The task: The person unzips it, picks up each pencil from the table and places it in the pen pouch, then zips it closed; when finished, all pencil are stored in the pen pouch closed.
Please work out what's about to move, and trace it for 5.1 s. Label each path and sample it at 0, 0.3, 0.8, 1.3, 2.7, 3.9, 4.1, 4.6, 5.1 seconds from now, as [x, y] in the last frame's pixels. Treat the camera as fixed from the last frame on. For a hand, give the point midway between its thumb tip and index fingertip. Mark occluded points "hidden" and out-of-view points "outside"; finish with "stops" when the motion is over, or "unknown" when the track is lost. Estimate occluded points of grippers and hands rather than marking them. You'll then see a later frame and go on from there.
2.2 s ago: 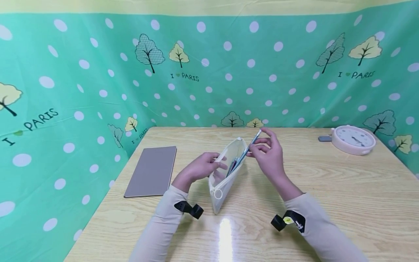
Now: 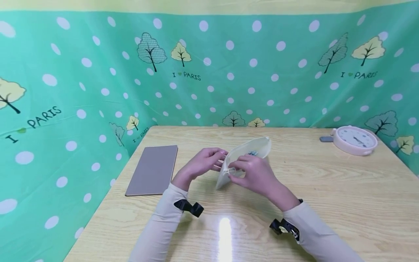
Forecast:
translucent zippered pen pouch: [244, 158] [253, 153] [262, 161] [265, 163] [242, 164] [237, 167] stops
left hand: [225, 156] [230, 162] [233, 164] [234, 165] [210, 155] [204, 155] [202, 154] [200, 156] [199, 158]
right hand: [227, 172] [235, 163] [234, 163] [235, 157] [259, 148] [267, 151] [269, 151] [270, 151] [273, 152]

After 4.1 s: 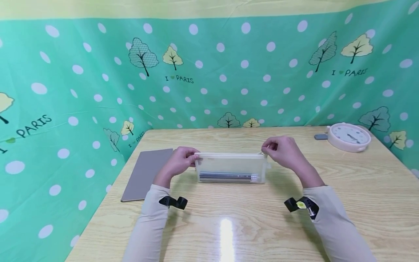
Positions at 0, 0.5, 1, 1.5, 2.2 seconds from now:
translucent zippered pen pouch: [231, 168] [230, 170] [230, 170] [233, 190] [236, 197]
left hand: [196, 157] [195, 158] [194, 160] [198, 172] [201, 182]
right hand: [263, 151] [264, 151] [267, 152] [269, 169] [270, 174]

